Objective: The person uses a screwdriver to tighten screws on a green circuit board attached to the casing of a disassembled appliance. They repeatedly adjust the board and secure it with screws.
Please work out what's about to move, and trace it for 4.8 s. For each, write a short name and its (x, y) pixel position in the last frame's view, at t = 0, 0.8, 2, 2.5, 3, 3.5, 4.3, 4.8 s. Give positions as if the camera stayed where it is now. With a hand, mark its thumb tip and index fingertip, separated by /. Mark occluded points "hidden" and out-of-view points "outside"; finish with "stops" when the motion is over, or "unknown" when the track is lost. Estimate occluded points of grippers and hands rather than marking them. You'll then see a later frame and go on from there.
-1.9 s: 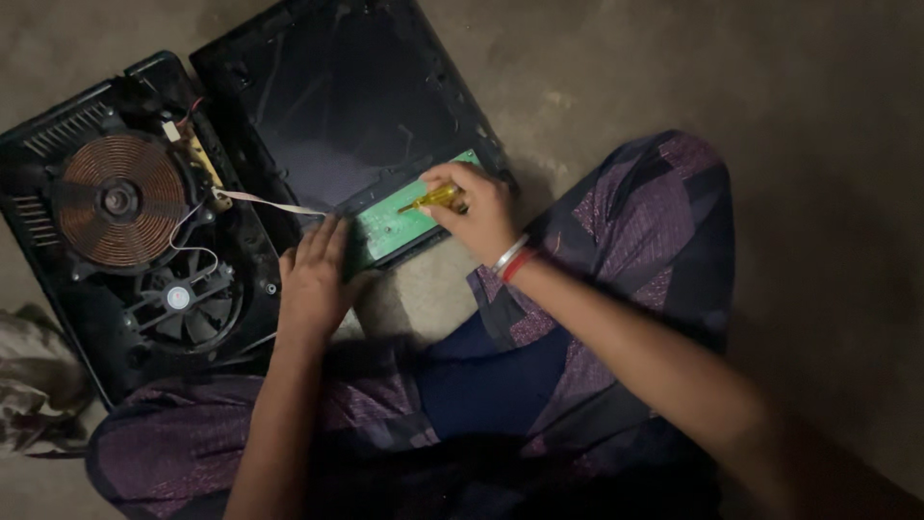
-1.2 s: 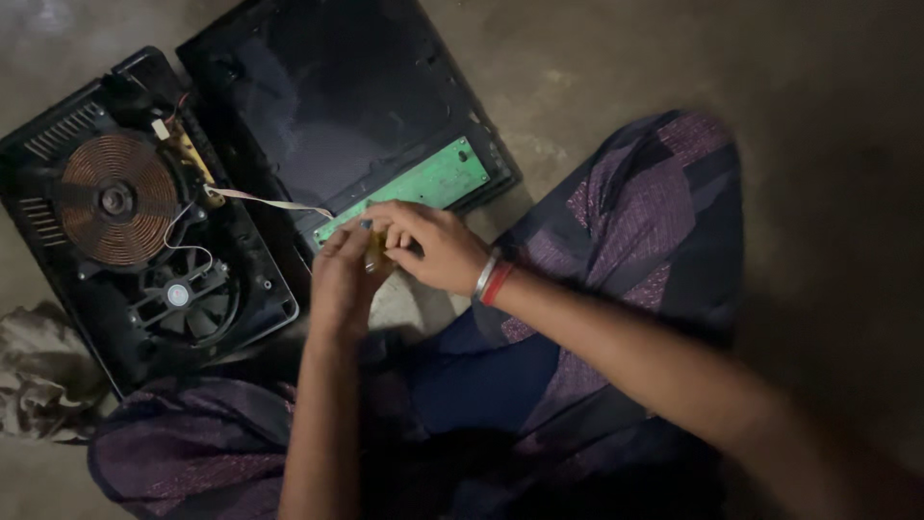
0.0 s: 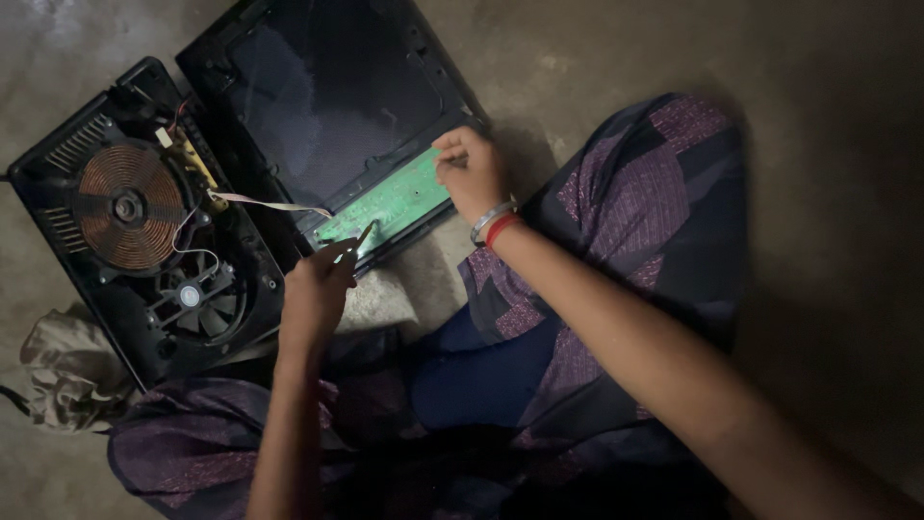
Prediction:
yellow-handled screwdriver: (352, 248) (341, 233) hidden (350, 229) (350, 225) (350, 238) (329, 234) (332, 236)
left hand: (349, 254)/(351, 238) (353, 247)/(354, 223) (346, 238)/(359, 230) (338, 241)/(331, 235) (322, 245)/(338, 227) (323, 263)/(335, 255) (311, 247)/(342, 230) (300, 257)/(316, 250)

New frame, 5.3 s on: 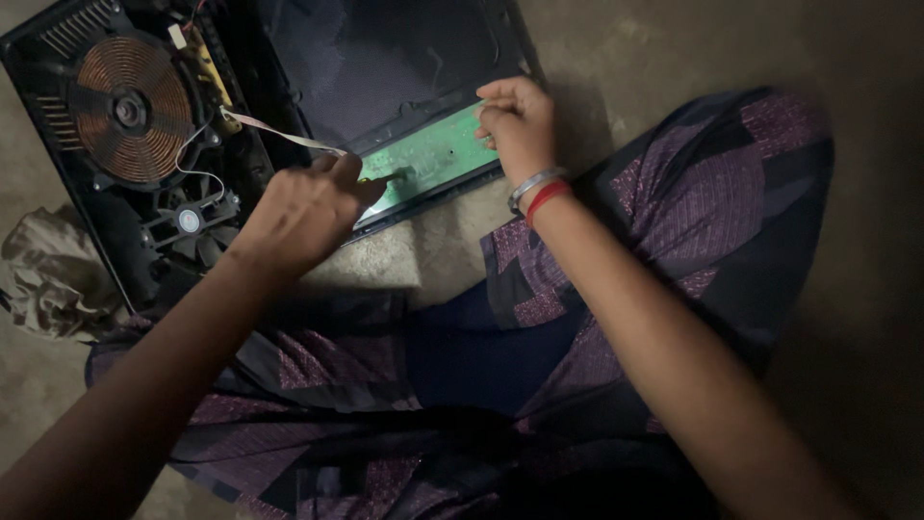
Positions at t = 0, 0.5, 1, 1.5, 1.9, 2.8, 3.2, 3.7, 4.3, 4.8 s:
yellow-handled screwdriver: (368, 182) (364, 182) (366, 180) (379, 176) (394, 173) (378, 171) (379, 174) (380, 177) (382, 184) (386, 183)
left hand: (335, 210)/(349, 197) (320, 208)/(309, 217) (320, 208)/(311, 216) (341, 197)/(357, 186) (343, 199)/(361, 194) (378, 174)/(363, 178) (389, 180)/(385, 165) (368, 173)/(363, 170) (353, 205)/(370, 189) (339, 197)/(388, 162)

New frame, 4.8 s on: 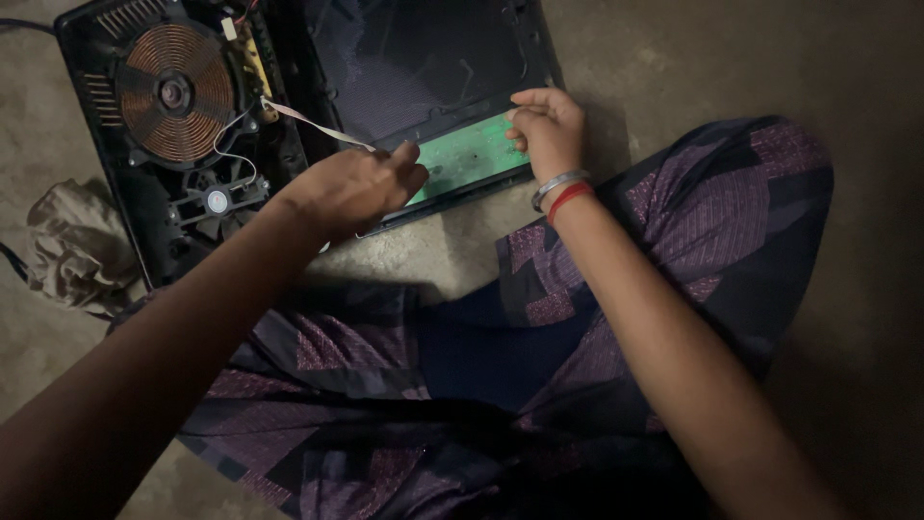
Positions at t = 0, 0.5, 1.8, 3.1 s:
left hand: (374, 189)/(424, 161) (397, 192)/(403, 187) (377, 197)/(401, 181) (379, 197)/(410, 175)

